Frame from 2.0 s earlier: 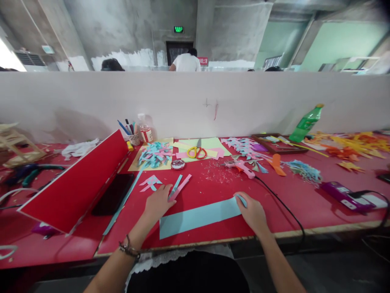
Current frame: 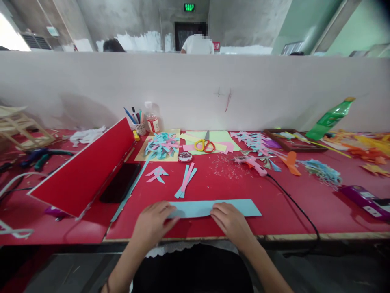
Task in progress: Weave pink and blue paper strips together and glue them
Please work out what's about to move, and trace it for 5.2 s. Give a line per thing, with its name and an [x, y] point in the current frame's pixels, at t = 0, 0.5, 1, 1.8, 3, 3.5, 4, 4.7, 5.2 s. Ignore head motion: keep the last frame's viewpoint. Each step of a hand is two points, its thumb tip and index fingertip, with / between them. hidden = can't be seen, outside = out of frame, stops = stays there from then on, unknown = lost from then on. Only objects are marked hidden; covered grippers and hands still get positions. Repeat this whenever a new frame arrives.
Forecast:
wide blue paper strip: [206, 208] [213, 201] [218, 201] stops
narrow blue paper strip: [132, 190] [131, 189] [136, 185] [181, 191] [207, 157] [197, 177] [193, 174] stops
left hand: [174, 217]/[173, 211] [118, 215]/[121, 210] [116, 211]/[115, 211] [183, 202]/[184, 206] [204, 174]/[199, 178] [197, 184]/[197, 186] [194, 179]/[193, 168] [194, 174]/[191, 181] [194, 174]/[193, 176]
right hand: [215, 214]/[211, 217] [220, 207]/[215, 208] [227, 206]/[221, 207] [192, 189]/[184, 189] [211, 148]/[210, 148] [200, 184]/[193, 166] [197, 173]/[199, 179] [197, 171]/[202, 179] [197, 174]/[198, 178]

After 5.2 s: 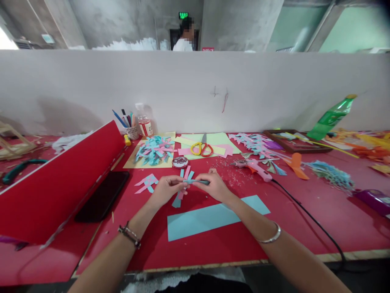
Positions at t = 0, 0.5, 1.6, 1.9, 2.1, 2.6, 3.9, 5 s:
narrow blue paper strip: [191, 181] [192, 179] [191, 165] [192, 165] [192, 167] [195, 166] [197, 177] [188, 179]
left hand: [189, 183]/[188, 186] [184, 178]/[184, 183] [170, 168]/[171, 170] [170, 168]/[172, 170] [171, 169]/[172, 171] [167, 166]/[170, 169] [185, 181]/[181, 194] [180, 183]/[172, 182]
right hand: [193, 183]/[194, 187] [194, 181]/[196, 184] [212, 162]/[209, 169] [213, 162]/[213, 170] [213, 162]/[216, 172] [215, 161]/[216, 169] [205, 169]/[210, 178] [205, 167]/[207, 176]

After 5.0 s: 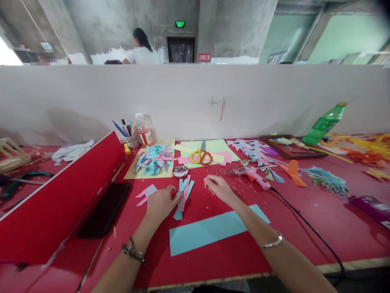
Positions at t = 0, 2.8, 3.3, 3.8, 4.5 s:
wide blue paper strip: [219, 226] [209, 146] [212, 147] stops
bunch of pink and blue strips: [183, 197] [183, 183] stops
left hand: [181, 194]/[173, 193] [187, 204]/[189, 209] [188, 206]/[189, 213] stops
right hand: [206, 179]/[208, 187] [223, 152]/[221, 148] [223, 165]/[219, 158] [226, 148]/[225, 153] [221, 161]/[221, 159]

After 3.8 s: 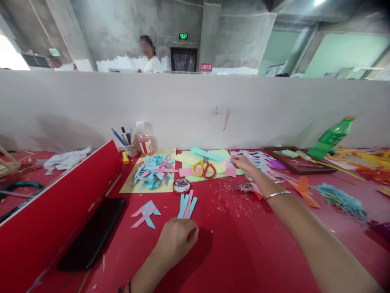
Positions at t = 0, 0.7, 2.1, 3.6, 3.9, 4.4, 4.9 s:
wide pink paper strip: [228, 171] [226, 169] [222, 160] [234, 161] [236, 158] [258, 127] hidden
yellow and red scissors: [204, 168] [204, 168] [204, 168] [208, 167] [211, 163] [205, 167] [206, 172]
left hand: [191, 230]/[192, 238] [192, 230]/[191, 238] [188, 230]/[190, 236] [214, 179]/[213, 177] [211, 166]/[208, 168] [212, 178]/[210, 176] [228, 195]/[206, 147]
right hand: [231, 160]/[230, 165] [225, 174]/[225, 172] [230, 151]/[232, 152] [232, 154]/[233, 158] [242, 149]/[240, 154] [265, 124]/[261, 126] [304, 136]/[293, 142]

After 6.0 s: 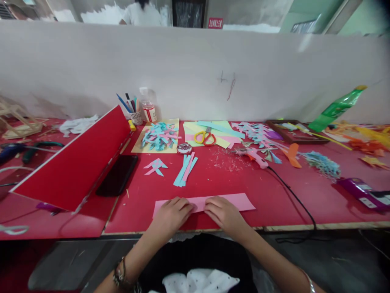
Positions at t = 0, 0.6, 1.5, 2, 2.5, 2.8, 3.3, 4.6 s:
left hand: [187, 213]/[193, 208] [181, 204]/[183, 204] [173, 201]/[170, 203] [179, 214]/[188, 203] [200, 228]/[197, 204] [186, 206]/[191, 201] [181, 198]/[177, 201] [166, 195]/[172, 189]
right hand: [206, 209]/[204, 212] [203, 202]/[206, 205] [202, 199]/[206, 202] [201, 200]/[205, 201] [201, 200]/[206, 202] [203, 206]/[203, 206] [201, 200]/[206, 203] [202, 198]/[207, 200]

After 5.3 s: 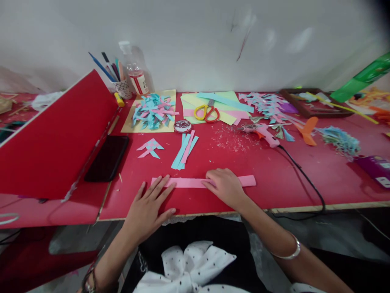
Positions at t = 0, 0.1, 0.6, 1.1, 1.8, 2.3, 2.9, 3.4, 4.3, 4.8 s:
left hand: [174, 209]/[176, 183] [172, 209]/[174, 184] [171, 209]/[173, 184] [174, 207]/[172, 184] [184, 219]/[185, 191] [182, 198]/[184, 182] [190, 193]/[190, 190] [186, 187]/[178, 190] [200, 213]/[203, 191] [179, 221]/[178, 195]
right hand: [204, 181]/[211, 183] [208, 182]/[215, 183] [242, 181]/[249, 189] [252, 180]/[248, 176] [228, 215]/[231, 190] [212, 194]/[208, 182] [213, 189]/[215, 190] [212, 182]/[216, 183] [234, 175]/[237, 179] [234, 176]/[239, 180]

